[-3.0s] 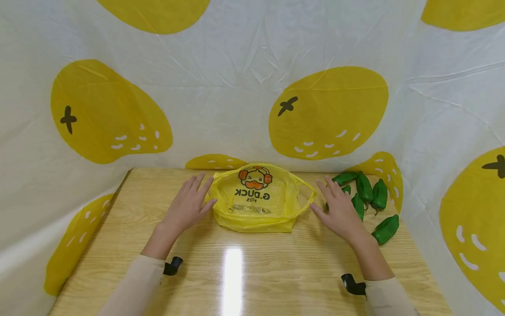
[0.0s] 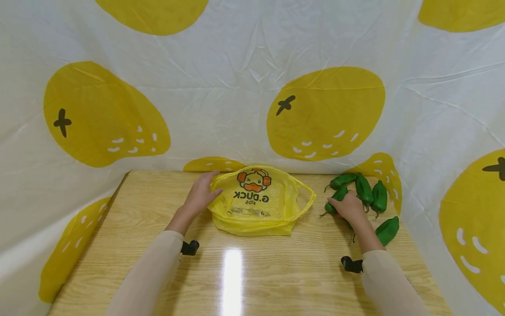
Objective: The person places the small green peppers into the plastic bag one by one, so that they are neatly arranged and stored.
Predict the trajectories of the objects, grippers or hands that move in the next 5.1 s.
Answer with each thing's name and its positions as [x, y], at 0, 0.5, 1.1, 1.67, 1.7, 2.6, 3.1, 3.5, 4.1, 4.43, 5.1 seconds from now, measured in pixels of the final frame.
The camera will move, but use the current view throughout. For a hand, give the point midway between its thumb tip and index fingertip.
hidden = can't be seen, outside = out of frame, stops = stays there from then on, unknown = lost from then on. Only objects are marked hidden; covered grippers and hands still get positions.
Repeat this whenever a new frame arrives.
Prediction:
small green pepper: [336, 200] [335, 201] [333, 201] [333, 199] [334, 199] [333, 190] [321, 187] [310, 186] [287, 187] [274, 189] [255, 193]
right hand: [347, 196] [345, 201] [342, 198] [342, 196] [342, 196] [342, 186] [328, 183] [317, 183] [293, 184] [278, 186] [259, 192]

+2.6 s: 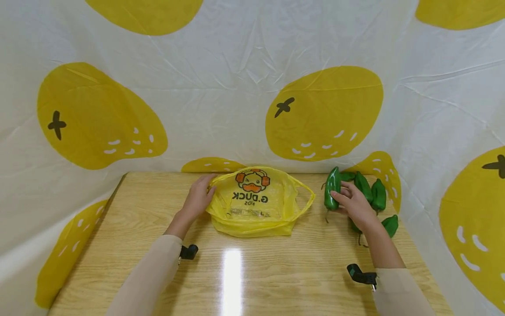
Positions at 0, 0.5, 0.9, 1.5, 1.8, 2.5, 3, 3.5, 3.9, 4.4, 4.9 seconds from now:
small green pepper: [332, 190] [321, 187] [310, 186] [286, 187] [273, 190] [255, 194] [244, 192] [238, 194] [236, 196] stops
right hand: [342, 185] [328, 183] [316, 183] [292, 184] [277, 186] [258, 192] [247, 193] [241, 198] stops

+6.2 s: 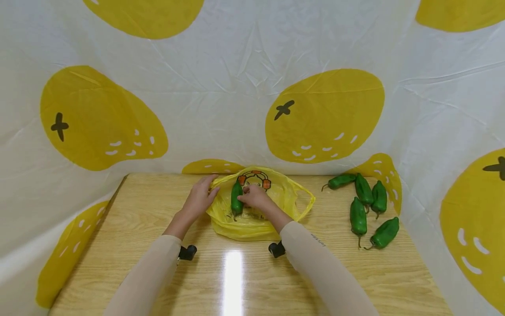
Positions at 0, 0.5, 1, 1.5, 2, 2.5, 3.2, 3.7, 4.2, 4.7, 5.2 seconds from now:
right hand: [244, 194] [245, 193] [250, 187] [258, 185] [291, 184] [335, 189] [369, 197] [368, 206] [365, 210] [361, 211] [360, 212]

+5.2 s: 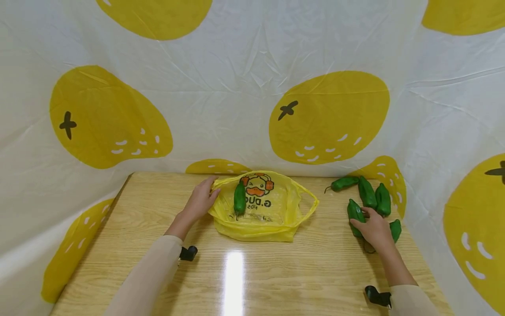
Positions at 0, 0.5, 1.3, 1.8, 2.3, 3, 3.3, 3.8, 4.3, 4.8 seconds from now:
small green pepper: [357, 219] [358, 216] [354, 211] [346, 201] [331, 189] [300, 184] [287, 186] [274, 191] [263, 194] [256, 194]
right hand: [363, 214] [366, 212] [362, 205] [353, 196] [339, 186] [308, 183] [294, 185] [280, 189] [268, 192] [260, 193]

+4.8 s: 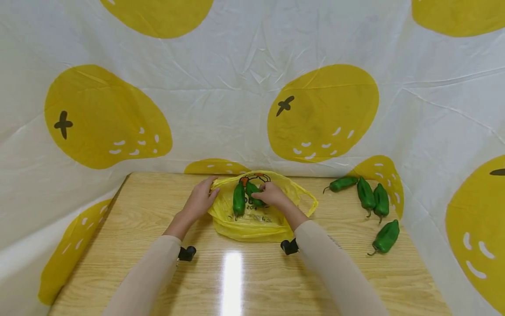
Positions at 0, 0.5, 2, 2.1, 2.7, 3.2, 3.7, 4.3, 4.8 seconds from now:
right hand: [259, 194] [258, 198] [256, 196] [257, 196] [260, 194] [266, 188] [298, 191] [351, 193] [388, 202]

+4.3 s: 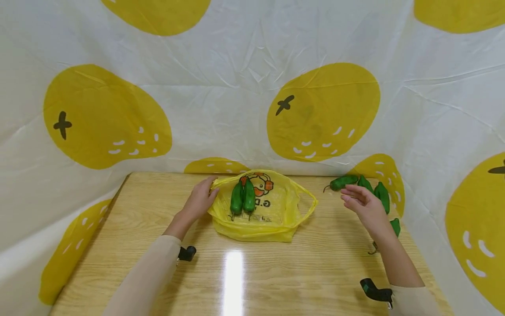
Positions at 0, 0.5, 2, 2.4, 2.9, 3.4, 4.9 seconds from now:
small green pepper: [389, 234] [389, 234] [386, 236] [386, 235] [388, 230] [379, 217] [321, 187]
right hand: [351, 192] [389, 201] [397, 229] [399, 227] [400, 223] [388, 211] [328, 182]

